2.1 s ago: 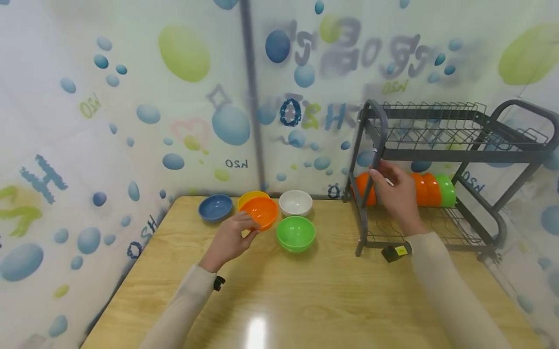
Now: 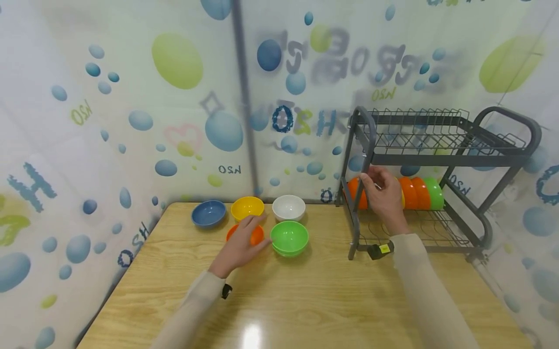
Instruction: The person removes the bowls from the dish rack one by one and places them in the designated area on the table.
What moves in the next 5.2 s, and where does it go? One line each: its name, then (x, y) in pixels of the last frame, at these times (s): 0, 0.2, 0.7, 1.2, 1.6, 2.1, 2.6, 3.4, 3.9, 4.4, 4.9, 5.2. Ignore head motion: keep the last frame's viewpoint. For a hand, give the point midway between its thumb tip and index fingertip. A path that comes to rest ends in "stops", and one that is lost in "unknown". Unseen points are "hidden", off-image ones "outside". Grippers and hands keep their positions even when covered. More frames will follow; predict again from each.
orange plastic bowl: (358, 193) (358, 193) (358, 193) (358, 193) (358, 193) (358, 193) (358, 193) (363, 198) (365, 194) (368, 191) (371, 187) (374, 183)
left hand: (265, 228) (276, 220) (306, 202) (331, 185) (349, 172) (365, 166) (366, 170) stops
right hand: (358, 172) (358, 172) (358, 172) (361, 172) (364, 178) (361, 187) (358, 189) (360, 192) (365, 190) (371, 189) (374, 186) (377, 184)

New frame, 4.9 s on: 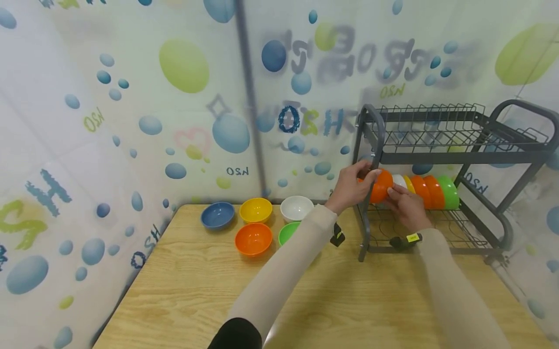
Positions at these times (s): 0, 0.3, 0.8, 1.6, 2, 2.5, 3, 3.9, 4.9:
orange plastic bowl: (380, 187) (383, 183) (389, 184) (394, 196) (395, 201) (389, 209) (369, 223) (342, 223) (289, 211)
left hand: (375, 171) (375, 171) (375, 171) (375, 170) (365, 177) (362, 198) (358, 232) (333, 240) (285, 228)
right hand: (384, 185) (388, 183) (395, 191) (408, 202) (411, 208) (403, 218) (380, 231) (354, 232) (372, 177)

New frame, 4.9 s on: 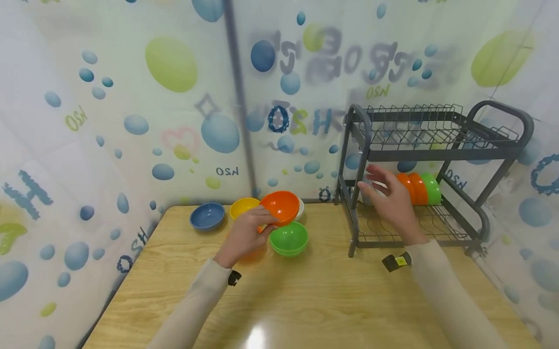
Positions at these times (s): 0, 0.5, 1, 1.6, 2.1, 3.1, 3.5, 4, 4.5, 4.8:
orange plastic bowl: (280, 208) (256, 211) (244, 222) (243, 233) stops
left hand: (276, 226) (252, 229) (241, 239) (243, 251) (246, 254) (256, 237) (270, 224) (294, 208) (321, 190) (337, 178)

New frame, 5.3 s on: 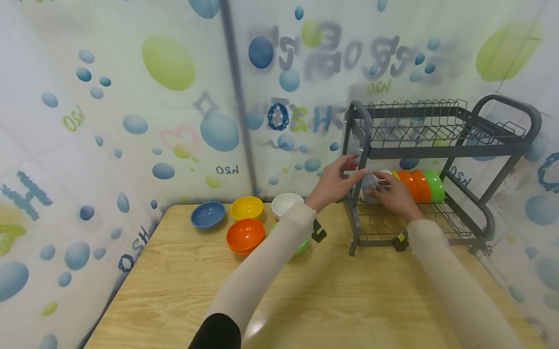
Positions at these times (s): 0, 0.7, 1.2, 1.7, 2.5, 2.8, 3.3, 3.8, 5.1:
blue patterned ceramic bowl: (369, 187) (368, 186) (367, 186) (369, 187) (370, 186) (374, 185) (379, 188) (383, 195) (359, 210)
left hand: (359, 162) (364, 164) (364, 164) (364, 165) (364, 165) (364, 165) (364, 164) (363, 164) (339, 192)
right hand: (366, 181) (369, 186) (370, 188) (376, 185) (377, 187) (381, 187) (392, 194) (400, 201) (375, 216)

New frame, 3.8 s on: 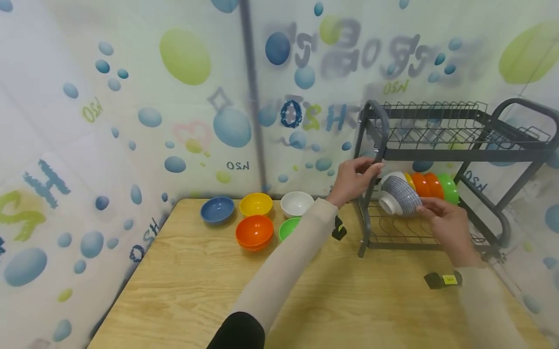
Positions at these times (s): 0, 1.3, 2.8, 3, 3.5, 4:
blue patterned ceramic bowl: (399, 197) (374, 210) (333, 214) (324, 211) (296, 201) (260, 199)
left hand: (377, 165) (353, 192) (324, 235) (317, 231) (291, 219) (257, 214)
right hand: (414, 203) (388, 218) (348, 223) (355, 204) (378, 170) (372, 165)

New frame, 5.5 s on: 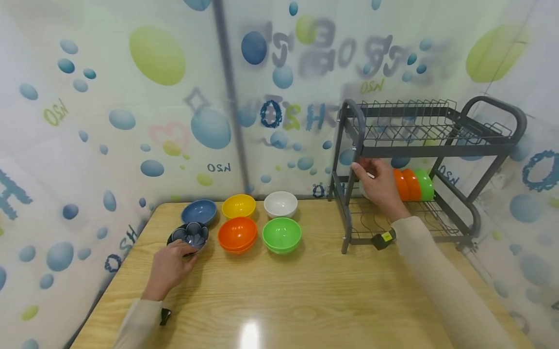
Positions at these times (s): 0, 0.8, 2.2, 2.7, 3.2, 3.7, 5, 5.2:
left hand: (192, 255) (194, 254) (270, 206) (300, 197) (328, 177) (347, 159) (356, 165) (356, 165)
right hand: (349, 165) (350, 164) (350, 163) (350, 163) (357, 161) (369, 167) (379, 182) (380, 183)

